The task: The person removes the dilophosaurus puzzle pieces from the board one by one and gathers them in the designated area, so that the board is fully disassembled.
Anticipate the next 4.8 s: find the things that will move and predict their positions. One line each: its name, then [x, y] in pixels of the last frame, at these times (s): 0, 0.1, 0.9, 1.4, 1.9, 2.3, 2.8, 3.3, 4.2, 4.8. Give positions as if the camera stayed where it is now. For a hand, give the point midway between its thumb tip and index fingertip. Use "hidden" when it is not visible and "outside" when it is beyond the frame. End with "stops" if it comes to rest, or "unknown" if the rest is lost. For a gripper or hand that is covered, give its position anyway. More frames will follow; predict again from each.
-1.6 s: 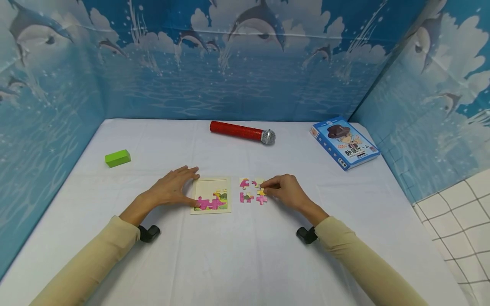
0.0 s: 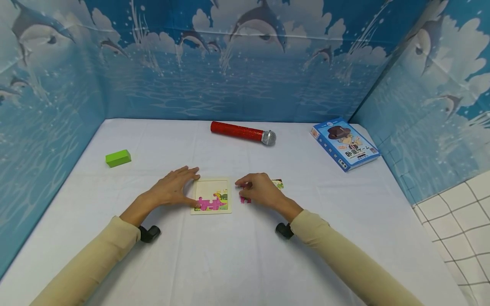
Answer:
yellow, orange and green puzzle piece: [222, 196] [222, 196] [222, 196] [221, 195] [220, 195] [220, 194] [224, 194] [260, 192] [277, 198] [279, 198]
right hand: [245, 189] [240, 190] [230, 192] [229, 191] [227, 196] [227, 194] [232, 191] [267, 188] [285, 195] [257, 192]

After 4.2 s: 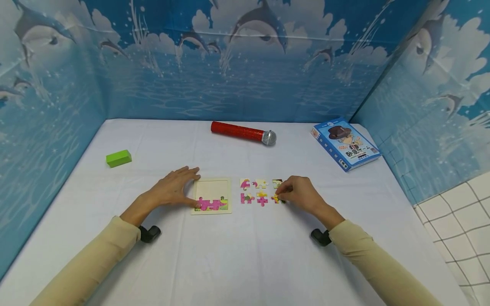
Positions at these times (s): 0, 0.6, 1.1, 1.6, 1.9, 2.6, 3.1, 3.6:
pink and green corner puzzle piece: [202, 203] [202, 203] [202, 203] [203, 206] [203, 205] [204, 204] [235, 211] [248, 215]
right hand: [285, 195] [258, 192] [210, 205] [211, 205] [211, 204] [212, 199] [244, 205] [257, 210]

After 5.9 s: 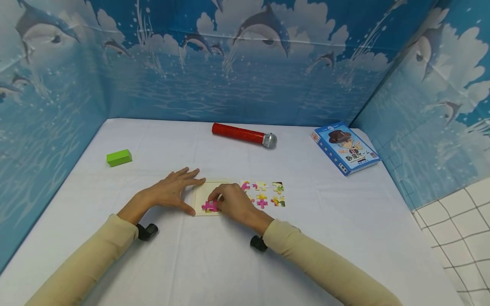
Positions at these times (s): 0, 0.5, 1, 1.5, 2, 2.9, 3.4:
mostly pink puzzle piece: [210, 207] [224, 207] [259, 215] [263, 217] [264, 218] hidden hidden
right hand: [220, 202] [235, 201] [268, 207] [272, 211] [271, 209] [233, 204] [232, 201]

